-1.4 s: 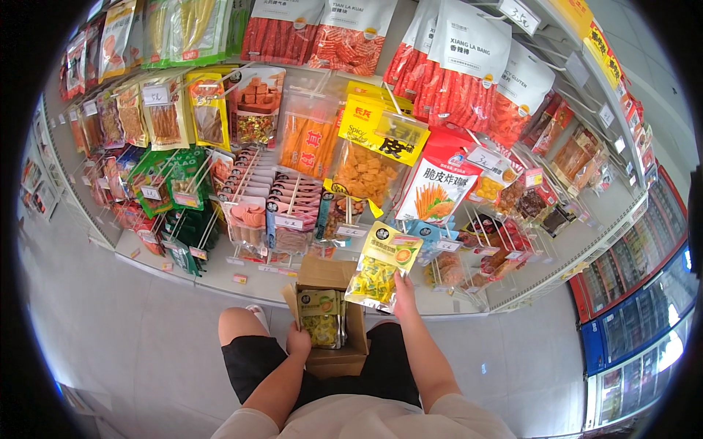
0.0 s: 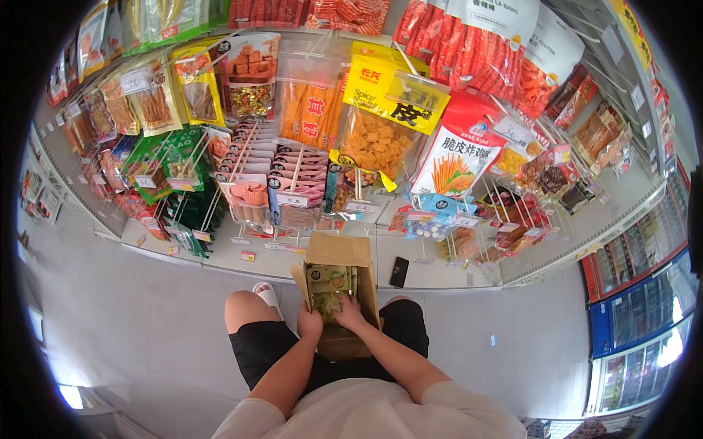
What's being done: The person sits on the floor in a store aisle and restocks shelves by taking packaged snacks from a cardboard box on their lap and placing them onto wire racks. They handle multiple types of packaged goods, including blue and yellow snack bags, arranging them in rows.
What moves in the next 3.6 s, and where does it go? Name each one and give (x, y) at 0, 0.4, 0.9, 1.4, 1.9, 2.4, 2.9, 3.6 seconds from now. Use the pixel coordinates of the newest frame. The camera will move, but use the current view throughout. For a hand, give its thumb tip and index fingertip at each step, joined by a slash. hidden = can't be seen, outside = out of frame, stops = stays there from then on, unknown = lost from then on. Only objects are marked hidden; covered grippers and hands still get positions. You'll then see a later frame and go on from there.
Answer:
yellow-green candy bag: (330, 292) (327, 294) (327, 295) (393, 255) (397, 243) (397, 242) (398, 242) (403, 235)
right hand: (335, 307)/(341, 294) (333, 309)/(343, 303) (345, 311)/(348, 311) (407, 284)/(412, 283) (409, 270)/(414, 270) (408, 269)/(411, 263) (411, 267)/(412, 261) (415, 265)/(414, 254)

